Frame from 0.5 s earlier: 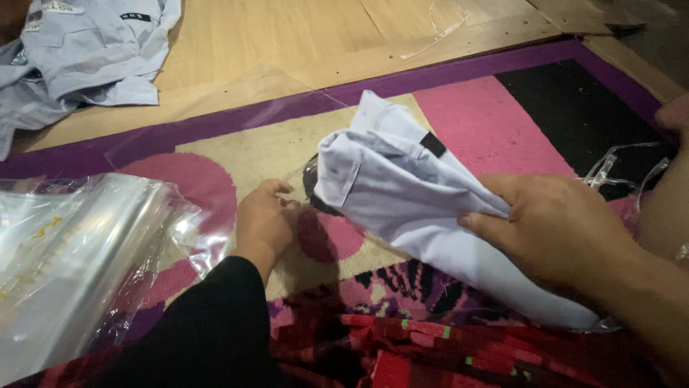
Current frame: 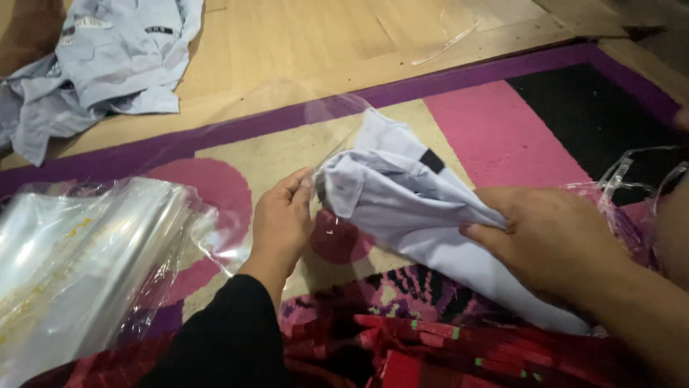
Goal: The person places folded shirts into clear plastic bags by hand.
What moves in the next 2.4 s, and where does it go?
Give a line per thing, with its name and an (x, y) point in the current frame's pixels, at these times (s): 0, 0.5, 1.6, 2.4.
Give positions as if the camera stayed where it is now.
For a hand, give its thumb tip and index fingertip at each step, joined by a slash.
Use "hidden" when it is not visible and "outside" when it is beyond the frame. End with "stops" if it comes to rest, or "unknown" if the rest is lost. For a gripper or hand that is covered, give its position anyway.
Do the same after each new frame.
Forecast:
folded light blue shirt: (428, 213) (432, 225) (430, 218) (454, 240)
clear plastic bag: (274, 167) (301, 162) (310, 157) (350, 151)
left hand: (308, 182)/(312, 170) (305, 210)/(302, 182) (310, 149)/(317, 137) (395, 162)/(394, 133)
right hand: (470, 230)/(464, 214) (471, 241)/(457, 219) (457, 233)/(440, 202) (443, 223)/(453, 198)

